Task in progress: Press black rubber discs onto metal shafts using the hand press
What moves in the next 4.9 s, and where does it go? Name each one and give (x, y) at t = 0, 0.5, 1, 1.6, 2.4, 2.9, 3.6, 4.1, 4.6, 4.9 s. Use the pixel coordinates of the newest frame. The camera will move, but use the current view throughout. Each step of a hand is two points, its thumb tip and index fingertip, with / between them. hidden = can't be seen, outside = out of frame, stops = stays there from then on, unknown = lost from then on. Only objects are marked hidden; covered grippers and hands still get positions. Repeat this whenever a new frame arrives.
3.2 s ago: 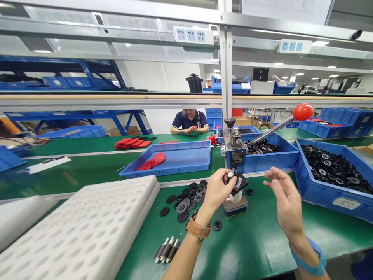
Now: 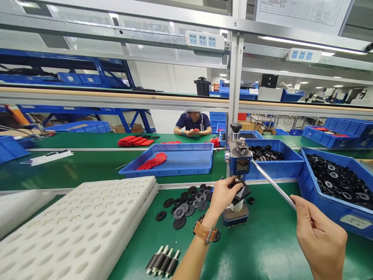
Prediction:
press lever with red knob: (280, 191) (279, 186) (272, 187) (269, 188) (269, 191) (292, 179) (290, 135) stops
metal shaft with black discs fitted: (237, 184) (237, 183) (236, 182) (237, 183) (237, 184) (233, 217) (226, 264) (232, 267) (238, 269) (259, 216)
left hand: (241, 184)/(242, 184) (241, 183)/(242, 183) (241, 183)/(241, 185) (241, 183)/(242, 183) (241, 184)/(242, 183) (229, 210)/(232, 209) (224, 255)/(223, 263) unknown
right hand: (300, 201)/(294, 197) (294, 200)/(288, 198) (280, 200)/(288, 218) (277, 203)/(277, 207) (277, 204)/(275, 203) (304, 205)/(338, 187) (246, 278)/(238, 258) outside/(244, 253) outside/(237, 247) (263, 207)/(258, 208)

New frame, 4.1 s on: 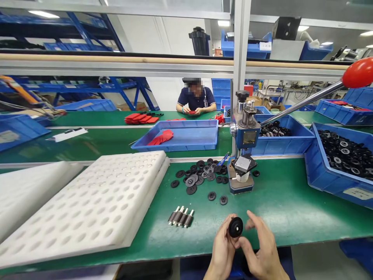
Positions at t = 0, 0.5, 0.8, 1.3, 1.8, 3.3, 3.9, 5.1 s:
metal shaft with black discs fitted: (237, 224) (242, 226) (263, 187) hidden hidden hidden hidden hidden
metal shaft with dark sleeve: (189, 220) (189, 220) (189, 220) (189, 220) hidden (184, 224) (190, 224) (211, 229)
large black rubber disc: hidden hidden hidden hidden hidden hidden (203, 198) (215, 222)
small black rubber disc: (223, 200) (223, 200) (223, 200) (223, 200) (223, 200) (223, 200) hidden (226, 208)
right hand: (245, 238)/(248, 215) (238, 234)/(242, 210) (268, 179)/(263, 180) (219, 197)/(214, 190) (193, 224)/(193, 229) (195, 195)/(195, 191) (204, 193)/(203, 195) (226, 209)/(222, 203)

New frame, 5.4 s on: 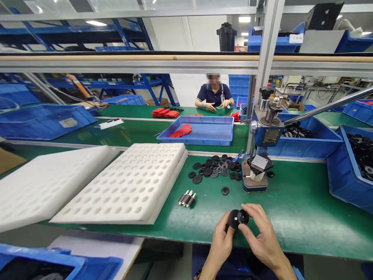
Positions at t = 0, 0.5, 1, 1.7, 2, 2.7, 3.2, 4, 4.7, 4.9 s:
metal shaft with dark sleeve: (231, 224) (237, 232) (239, 234) (244, 233) (246, 231) (244, 245) hidden hidden hidden (245, 249)
large black rubber disc: (234, 219) (239, 228) (241, 231) (249, 231) (250, 229) (247, 242) (245, 248) (244, 246) (246, 245) (249, 244)
small black rubber disc: (243, 216) (244, 228) (245, 233) (254, 230) (255, 228) (251, 242) (247, 250) (246, 248) (248, 247) (253, 246)
left hand: (235, 221)/(237, 213) (236, 231)/(241, 218) (240, 231)/(246, 223) (242, 238)/(246, 227) (243, 237)/(248, 230) (241, 248)/(248, 234) (248, 261)/(254, 246) (247, 258)/(252, 246) (248, 258)/(253, 243) (246, 252)/(250, 236)
right hand: (244, 223)/(241, 206) (245, 237)/(238, 219) (246, 240)/(240, 224) (252, 240)/(249, 224) (254, 241)/(250, 221) (251, 251)/(247, 234) (251, 257)/(243, 238) (251, 254)/(243, 238) (250, 255)/(243, 236) (251, 259)/(250, 228)

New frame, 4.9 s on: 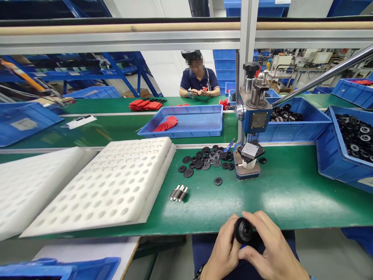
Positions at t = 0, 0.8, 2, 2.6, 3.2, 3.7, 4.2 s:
press lever with red knob: (323, 78) (323, 78) (323, 78) (323, 78) (323, 78) (335, 117) hidden
metal shaft with dark sleeve: (240, 234) hidden (239, 232) (236, 146) (247, 142) stops
large black rubber disc: (242, 230) (256, 232) (243, 230) (242, 151) hidden hidden hidden
small black rubber disc: (246, 231) (260, 232) (245, 231) hidden hidden hidden hidden
left hand: (240, 237)/(244, 222) (248, 241)/(254, 232) (243, 237)/(241, 229) (244, 146)/(243, 145) (253, 143)/(253, 143) (254, 143)/(253, 148) (254, 143)/(253, 147)
right hand: (244, 244)/(242, 216) (263, 208)/(236, 220) (268, 197)/(261, 195) (261, 204)/(255, 204) outside outside unknown

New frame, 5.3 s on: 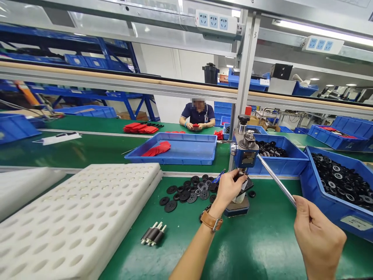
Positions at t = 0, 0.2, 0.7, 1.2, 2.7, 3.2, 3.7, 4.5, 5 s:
press lever with red knob: (283, 188) (282, 188) (281, 186) (277, 188) (288, 137) stops
metal shaft with dark sleeve: (240, 175) (240, 175) (240, 176) (240, 176) (227, 218) (229, 236) (232, 251) (239, 258) hidden
large black rubber disc: hidden hidden hidden hidden (228, 216) (230, 234) (232, 250) (245, 253) hidden
small black rubber disc: hidden hidden hidden hidden (229, 217) (232, 235) (233, 252) (248, 252) hidden
left hand: (245, 176)/(245, 177) (245, 176)/(245, 177) (245, 175)/(245, 178) (245, 176)/(244, 177) (224, 207)/(228, 215) unknown
right hand: (303, 199)/(298, 199) (300, 200)/(295, 199) (301, 199)/(296, 198) (295, 203)/(290, 201) (293, 215)/(329, 204) (243, 263)/(238, 243) (241, 267)/(238, 255) (243, 257)/(238, 247) (283, 153)/(280, 151)

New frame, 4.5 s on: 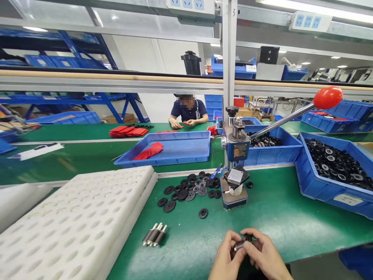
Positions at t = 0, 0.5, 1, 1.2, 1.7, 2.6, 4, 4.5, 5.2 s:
metal shaft with dark sleeve: (160, 236) (160, 236) hidden hidden hidden (197, 245) (192, 257) (191, 258) (208, 258)
large black rubber disc: hidden hidden hidden hidden hidden (199, 231) (198, 249) (197, 248) (210, 252)
small black rubber disc: (203, 213) (203, 213) (203, 213) (203, 213) (203, 213) (203, 213) (203, 213) (209, 217) (212, 253)
left hand: (245, 247)/(240, 244) (216, 236)/(215, 234) (158, 234)/(156, 229) (159, 237)/(162, 234) (156, 233)/(157, 233) (203, 241)/(199, 232) (203, 253)/(199, 250) (202, 251)/(200, 244) (212, 258)/(214, 250)
right hand: (243, 244)/(239, 235) (275, 142)/(273, 140) (208, 222)/(203, 218) (204, 206)/(201, 198) (197, 197)/(200, 193) (208, 240)/(197, 232) (208, 219)/(203, 222) (208, 219)/(206, 211) (211, 260)/(208, 246)

